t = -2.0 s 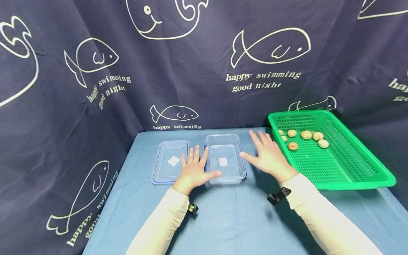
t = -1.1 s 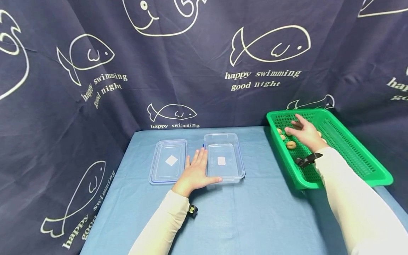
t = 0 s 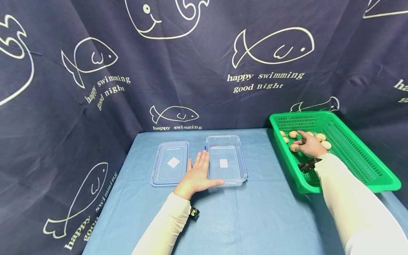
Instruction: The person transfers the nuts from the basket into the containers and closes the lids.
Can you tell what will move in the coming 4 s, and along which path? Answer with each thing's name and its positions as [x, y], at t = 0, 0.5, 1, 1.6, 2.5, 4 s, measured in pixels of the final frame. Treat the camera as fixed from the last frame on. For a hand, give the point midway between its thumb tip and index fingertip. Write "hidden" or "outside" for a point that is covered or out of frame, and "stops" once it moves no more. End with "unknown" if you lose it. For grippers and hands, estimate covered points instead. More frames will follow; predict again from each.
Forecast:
brown walnut: [295, 147] [294, 140] [290, 131] [271, 124] [239, 133] [217, 145]
right hand: [299, 140] [300, 132] [296, 122] [278, 116] [244, 127] [220, 140]

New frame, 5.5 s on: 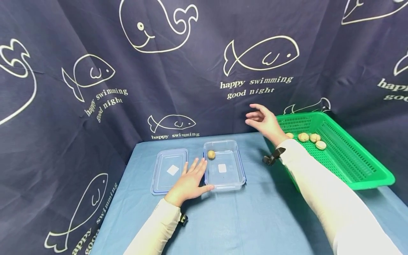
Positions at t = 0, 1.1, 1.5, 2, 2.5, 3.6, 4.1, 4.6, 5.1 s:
pale walnut: [281, 142] [281, 142] [281, 142] [281, 142] [281, 140] [273, 125] [257, 128] [241, 133] [231, 136]
right hand: [252, 113] [288, 123] [286, 131] [285, 137] [284, 135] [280, 118] [263, 121] [247, 127] [236, 132]

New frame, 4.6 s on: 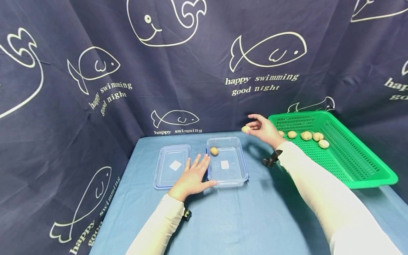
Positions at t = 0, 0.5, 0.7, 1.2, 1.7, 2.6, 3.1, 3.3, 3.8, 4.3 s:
pale walnut: [246, 130] [235, 133] [232, 135] [226, 138] [219, 178] stops
right hand: [251, 124] [240, 129] [237, 130] [230, 134] [228, 134] [262, 116] [282, 113] [285, 115] [290, 120] [288, 126]

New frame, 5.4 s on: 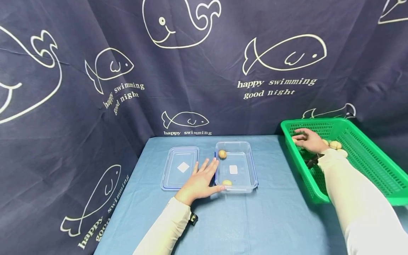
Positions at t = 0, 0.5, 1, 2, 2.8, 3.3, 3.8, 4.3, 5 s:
pale walnut: [295, 140] [297, 130] [285, 127] [245, 143] [229, 155] [247, 182] stops
right hand: [299, 137] [306, 126] [295, 121] [253, 138] [236, 150] [235, 149] [265, 126] [301, 121] [314, 129]

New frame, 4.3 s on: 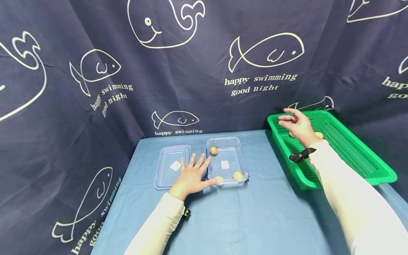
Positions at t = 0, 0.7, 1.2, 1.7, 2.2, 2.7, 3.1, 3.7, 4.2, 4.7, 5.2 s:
pale walnut: [292, 134] [292, 134] [292, 133] [287, 135] [283, 135] [282, 134] [281, 134] [280, 131] [277, 125] [263, 129] [251, 138]
right hand: [285, 115] [298, 122] [299, 127] [297, 131] [291, 132] [286, 133] [284, 133] [285, 127] [283, 120] [270, 123] [258, 133]

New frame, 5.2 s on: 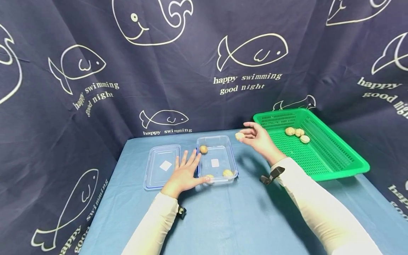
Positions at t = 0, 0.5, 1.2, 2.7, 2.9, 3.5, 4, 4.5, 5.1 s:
pale walnut: [240, 136] [228, 148] [221, 164] [216, 177] stops
right hand: [246, 131] [233, 144] [225, 160] [293, 116] [302, 119] [311, 126] [309, 132] [307, 137] [306, 130]

